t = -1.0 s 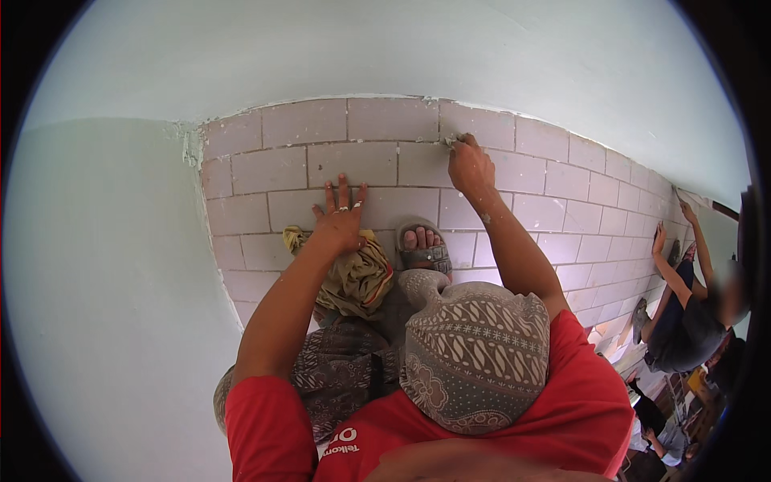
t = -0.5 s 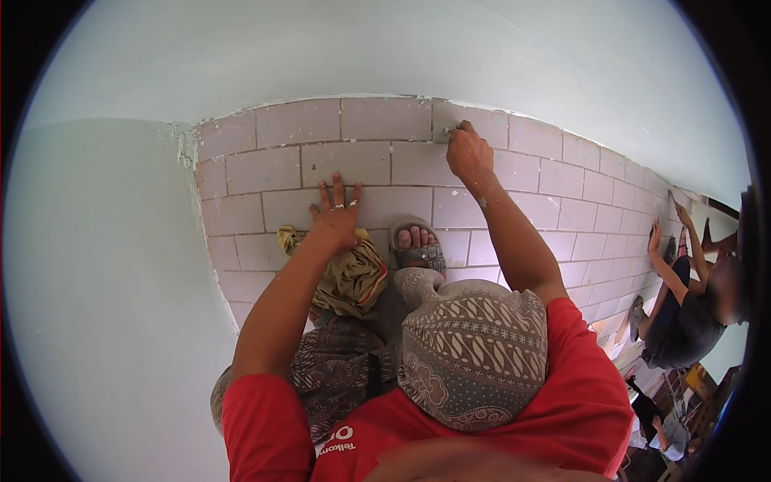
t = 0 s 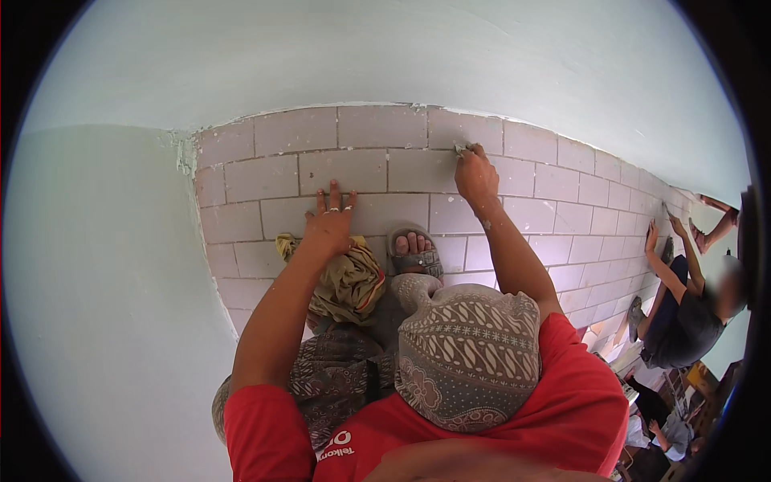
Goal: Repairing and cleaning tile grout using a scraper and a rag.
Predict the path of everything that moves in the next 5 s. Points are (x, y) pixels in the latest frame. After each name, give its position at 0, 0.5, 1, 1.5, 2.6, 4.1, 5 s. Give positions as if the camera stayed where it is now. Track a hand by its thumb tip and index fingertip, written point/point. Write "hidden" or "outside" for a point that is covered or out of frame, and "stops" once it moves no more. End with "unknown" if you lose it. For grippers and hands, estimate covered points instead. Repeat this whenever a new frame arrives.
metal scraper with yellow handle: (461, 149) (464, 130) (468, 117) (459, 147) (462, 130) (462, 110) (492, 131)
left hand: (350, 246)/(350, 191) (352, 239)/(349, 193) (348, 236)/(350, 192) (349, 237)/(349, 192) (349, 239)/(348, 195) (352, 240)/(350, 190) (359, 225)/(354, 185)
right hand: (465, 159)/(463, 155) (469, 136)/(465, 134) (474, 130)/(467, 124) (463, 156)/(458, 151) (463, 134)/(462, 132) (460, 119)/(460, 119) (488, 130)/(491, 141)

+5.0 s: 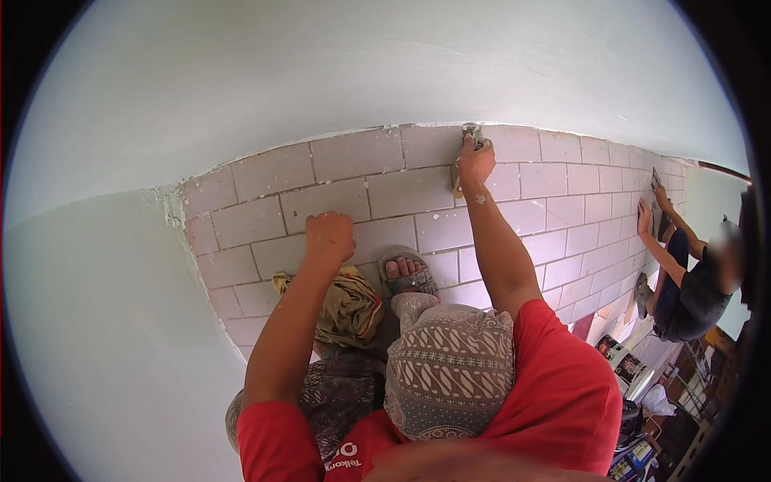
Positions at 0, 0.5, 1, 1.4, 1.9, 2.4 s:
metal scraper with yellow handle: (471, 136) (463, 136) (464, 136) (455, 136) (445, 137) (449, 136)
left hand: (349, 253)/(339, 213) (358, 238)/(360, 186) (359, 241)/(363, 186) unknown
right hand: (467, 136)/(471, 147) (462, 135)/(469, 142) (462, 136)/(469, 141) (451, 136)/(459, 140) (443, 138)/(452, 143) (444, 137)/(455, 142)

